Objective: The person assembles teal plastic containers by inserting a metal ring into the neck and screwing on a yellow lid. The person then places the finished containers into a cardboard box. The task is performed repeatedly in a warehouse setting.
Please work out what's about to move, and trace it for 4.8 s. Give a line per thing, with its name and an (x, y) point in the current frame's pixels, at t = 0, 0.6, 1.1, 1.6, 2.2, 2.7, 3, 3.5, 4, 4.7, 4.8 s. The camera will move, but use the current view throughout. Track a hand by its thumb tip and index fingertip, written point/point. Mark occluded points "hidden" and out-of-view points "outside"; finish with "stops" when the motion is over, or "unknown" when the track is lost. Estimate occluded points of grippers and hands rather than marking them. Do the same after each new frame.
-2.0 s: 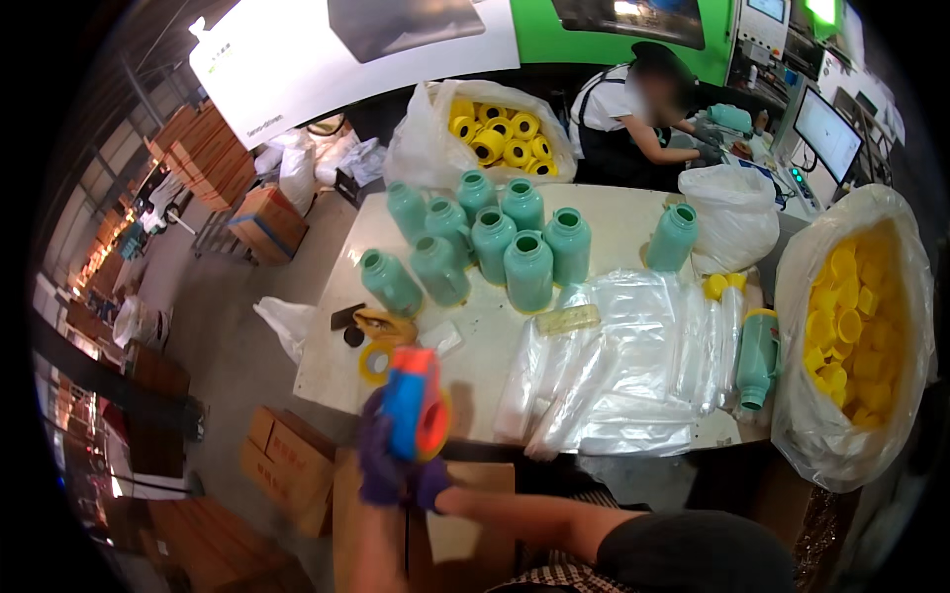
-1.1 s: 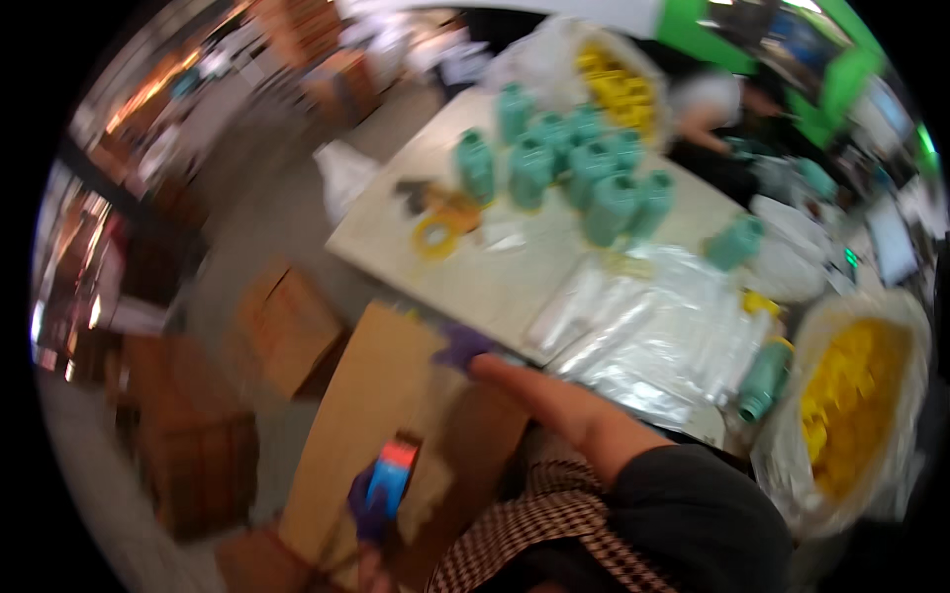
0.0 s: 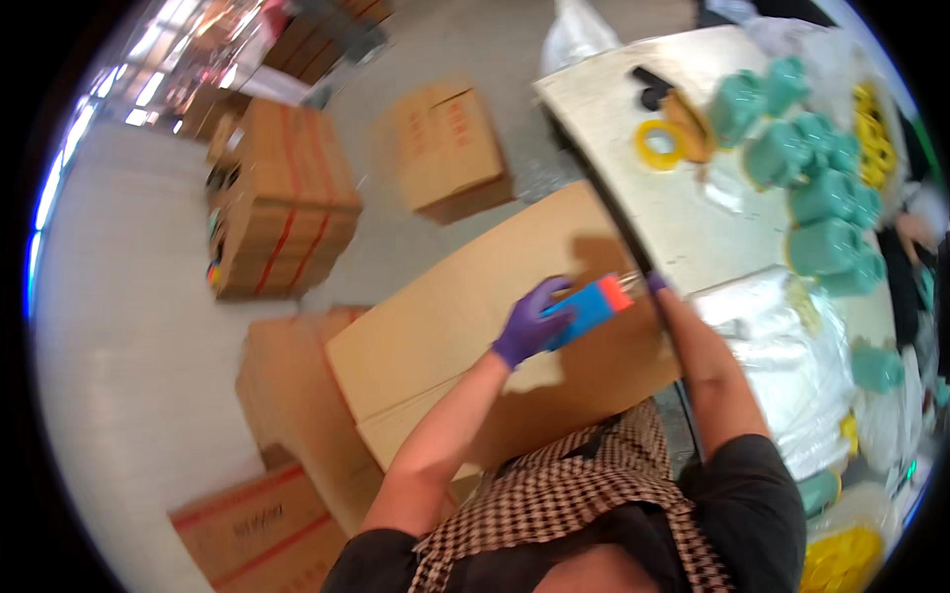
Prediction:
blue and orange tape dispenser: (589, 308) (335, 420) (364, 419) (406, 391) (404, 412) (392, 409) (385, 406) (371, 403) (344, 440) (686, 227) (693, 231)
large cardboard box: (497, 341) (499, 347) (535, 345) (546, 341) (496, 347) (508, 335) (514, 348) (505, 347) (468, 356) (528, 306) (528, 306)
left hand: (574, 309)/(571, 286) (329, 422)/(322, 419) (357, 419)/(348, 419) (407, 385)/(399, 382) (404, 404)/(400, 394) (389, 370)/(394, 369) (394, 390)/(401, 382) (374, 393)/(376, 394) (344, 427)/(343, 429) (692, 260)/(697, 222) (700, 257)/(702, 220)
right hand: (670, 241)/(671, 244) (601, 237)/(621, 233) (632, 237)/(642, 236) (651, 236)/(660, 233) (606, 262)/(620, 277) (631, 235)/(605, 242) (634, 277)/(626, 271) (662, 217)/(654, 207) (504, 429)/(494, 361) (642, 407)/(643, 391) (653, 407)/(655, 392)

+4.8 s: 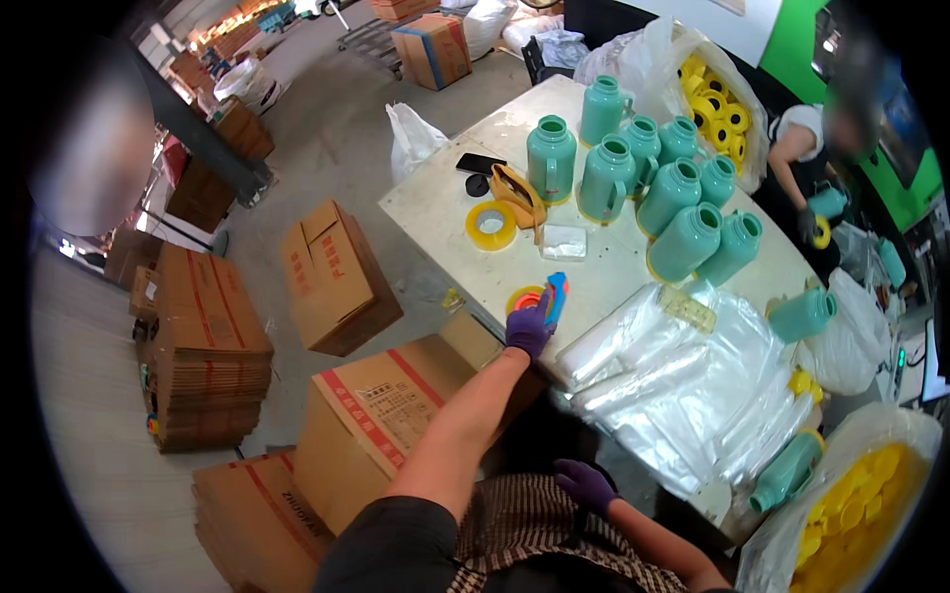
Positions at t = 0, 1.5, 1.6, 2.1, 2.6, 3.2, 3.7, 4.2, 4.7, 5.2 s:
blue and orange tape dispenser: (540, 302) (566, 309) stops
large cardboard box: (398, 423) (306, 415) (302, 405) (420, 456) (417, 405) (482, 341) stops
teal jug with yellow base: (606, 179) (606, 179) (606, 179) (606, 179) (606, 179) (624, 181) (606, 181) (654, 183) (729, 371) (734, 371)
teal jug with yellow base: (684, 243) (684, 243) (684, 243) (684, 243) (684, 243) (690, 248) (683, 262) (754, 322) (728, 409) (762, 399)
teal jug with yellow base: (730, 249) (730, 249) (730, 249) (730, 249) (730, 249) (742, 247) (735, 254) (797, 346) (765, 445) (783, 441)
left hand: (554, 325)/(543, 289) (392, 493)/(394, 482) (411, 541)/(411, 528) (515, 529)/(508, 505) (482, 438)/(473, 421) (614, 182)/(634, 148) (599, 174)/(638, 151) (625, 188)/(637, 155) (693, 419)/(674, 383) (657, 216)/(666, 193)
right hand: (555, 478)/(556, 463) (394, 410)/(401, 426) (423, 369)/(433, 371) (548, 406)/(552, 386) (700, 414)/(707, 396) (707, 239)/(734, 221) (709, 248)/(714, 232) (798, 375)/(804, 365) (709, 451)/(738, 449) (753, 393)/(767, 375)

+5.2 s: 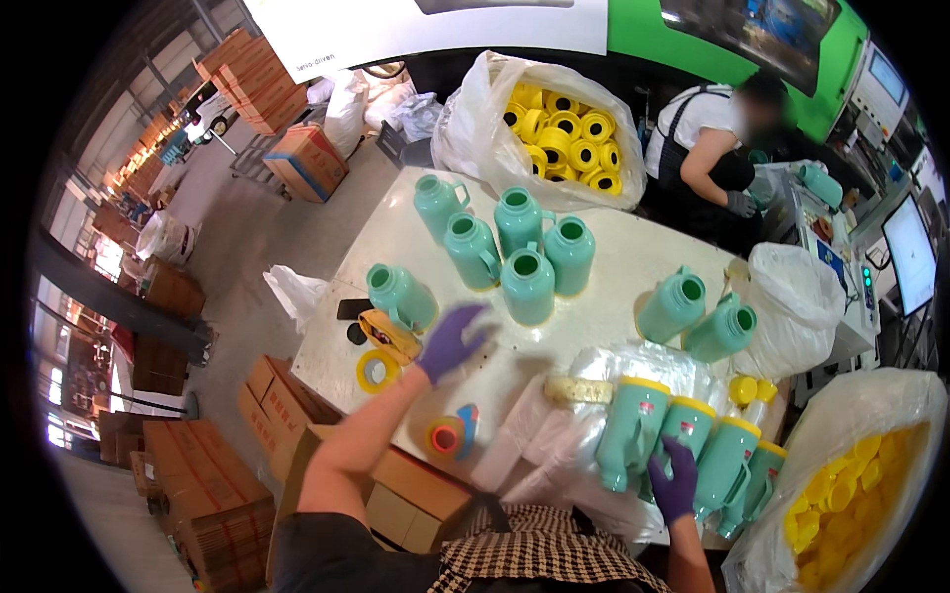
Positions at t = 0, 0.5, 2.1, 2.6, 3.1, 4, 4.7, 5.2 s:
teal jug with yellow base: (401, 296) (401, 296) (401, 296) (401, 296) (401, 296) (403, 295) (404, 295) (655, 398)
teal jug with yellow base: (439, 206) (439, 206) (439, 206) (439, 206) (439, 206) (439, 206) (471, 222) (771, 448)
teal jug with yellow base: (472, 249) (485, 254) outside hidden outside hidden hidden outside
teal jug with yellow base: (520, 221) (519, 223) (823, 581) hidden outside hidden hidden hidden
teal jug with yellow base: (568, 255) (572, 243) hidden outside hidden hidden hidden hidden
teal jug with yellow base: (527, 286) (527, 282) outside outside outside hidden hidden outside
left hand: (485, 337)/(488, 309) (483, 225)/(515, 202) outside unknown
right hand: (650, 461)/(661, 439) (539, 276)/(549, 245) outside outside outside (499, 263)/(486, 228) (478, 221)/(482, 188) (745, 507)/(771, 510)

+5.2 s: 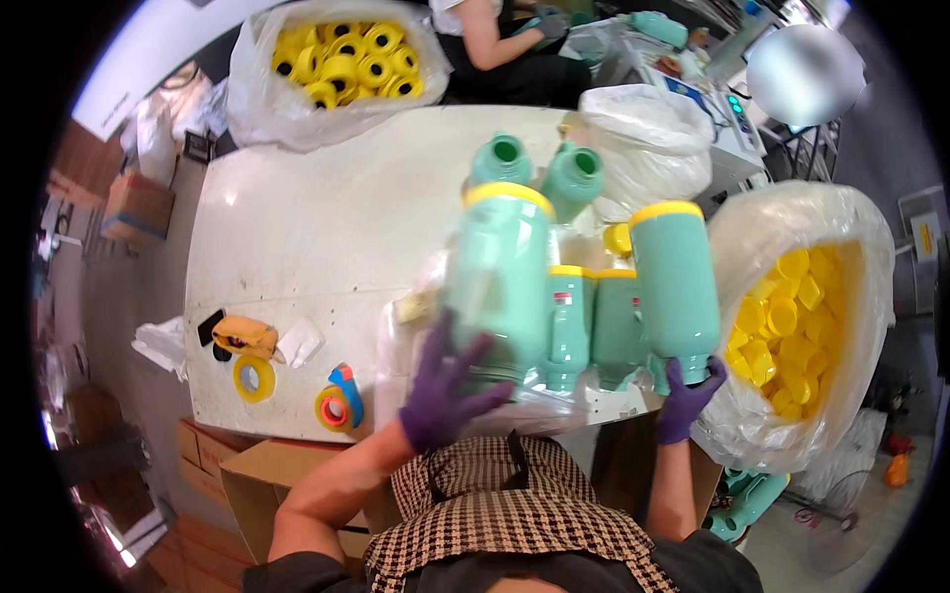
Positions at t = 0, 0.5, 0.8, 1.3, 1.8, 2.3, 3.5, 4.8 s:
large cardboard box: (297, 497) (297, 497) (297, 497) (297, 497) (297, 497) (297, 497) (353, 536) (373, 515)
teal jug with yellow base: (497, 282) (591, 329) stops
teal jug with yellow base: (675, 289) (665, 321) stops
left hand: (498, 392)/(501, 369) (591, 416)/(611, 411) (495, 492)/(494, 479) (500, 534)/(504, 528) (620, 559)/(600, 553) outside (429, 540)/(384, 539) (452, 518)/(431, 515)
right hand: (673, 363)/(706, 356) (645, 398)/(685, 384) (594, 479)/(589, 477) (602, 517)/(593, 523) (555, 474)/(546, 470) (535, 516)/(527, 513) (451, 503)/(428, 506) (630, 417)/(645, 411)

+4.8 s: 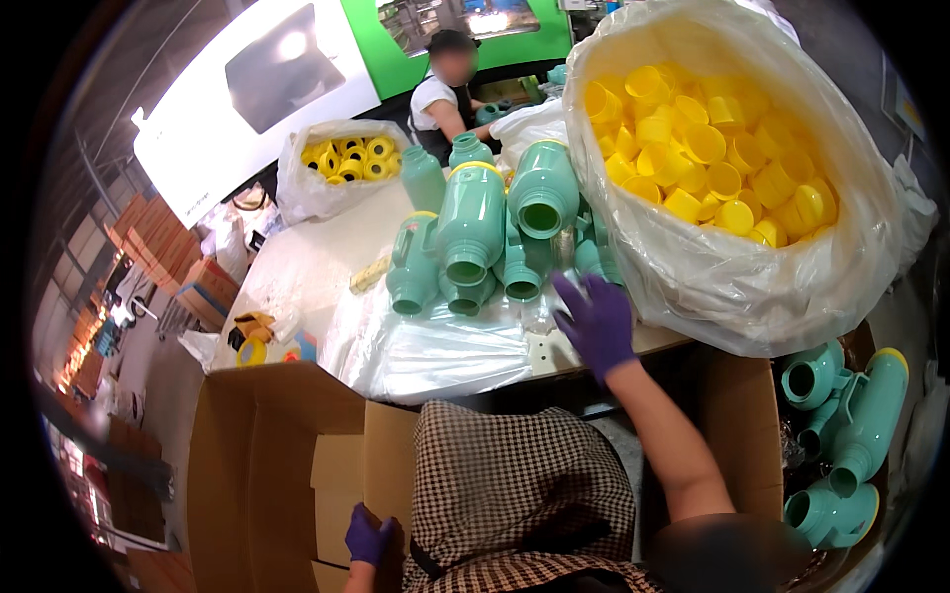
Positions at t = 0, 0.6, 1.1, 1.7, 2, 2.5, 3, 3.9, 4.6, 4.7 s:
teal jug with yellow base: (543, 188) (487, 498) (528, 466) (519, 473) (505, 471) (468, 470) (482, 471) (475, 482) (421, 512) (439, 513)
copper metal ring: hidden hidden hidden hidden (811, 444) (492, 442) (497, 462) (482, 473) (418, 527) (422, 530)
left hand: (390, 522)/(365, 510) (400, 480)/(379, 394) (520, 413)/(524, 394) (499, 427)/(502, 406) (468, 423)/(485, 407) (464, 462)/(465, 409) (491, 470)/(483, 428) (466, 471)/(468, 441) (458, 462)/(473, 438) (448, 472)/(473, 456)
right hand: (561, 310)/(559, 278) (493, 464)/(478, 444) (808, 470)/(805, 477) (814, 491)/(814, 494) (824, 466)/(818, 466) (519, 432)/(518, 414) (531, 443)/(520, 429) (514, 451)/(503, 446) (447, 503)/(431, 475) (470, 476)/(458, 439)

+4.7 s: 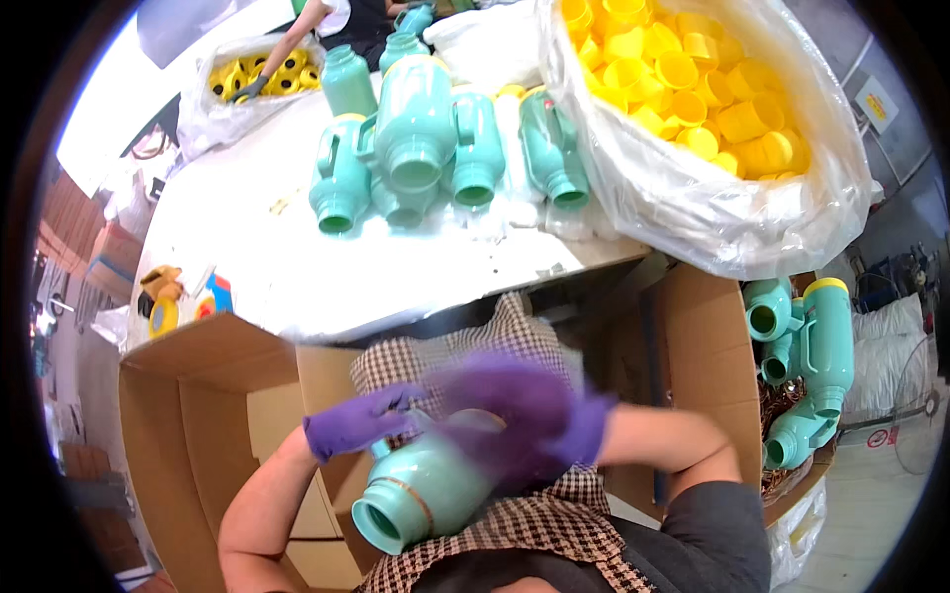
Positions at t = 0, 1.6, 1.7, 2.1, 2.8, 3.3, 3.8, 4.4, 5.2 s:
teal jug with yellow base: (414, 122) (414, 122) (414, 122) (414, 122) (414, 122) (414, 122) (414, 122) (414, 122) (433, 201)
teal jug with yellow base: (427, 486) (456, 422) (458, 421) (447, 404) (424, 390) (424, 390) (539, 401) (292, 412) (291, 404)
yellow lid: hidden hidden hidden hidden hidden hidden hidden (353, 508) (284, 394)
clear plastic bag: hidden (361, 286) (363, 286) (381, 273) (380, 291) (395, 317) (565, 362) (290, 363) (292, 409)
left hand: (414, 430)/(433, 403) (459, 478)/(450, 440) (462, 478)/(454, 440) (455, 474)/(460, 443) (421, 394)/(430, 378) (347, 344)/(361, 339) (485, 462)/(484, 423) (302, 435)/(304, 414) (274, 428)/(279, 424)
right hand: (466, 440)/(441, 396) (405, 335)/(408, 330) (395, 313)/(402, 308) (388, 268)/(379, 257) (383, 324)/(373, 311) (463, 284)/(462, 259) (550, 490)/(521, 488) (382, 540)/(368, 542) (467, 202)/(436, 171)

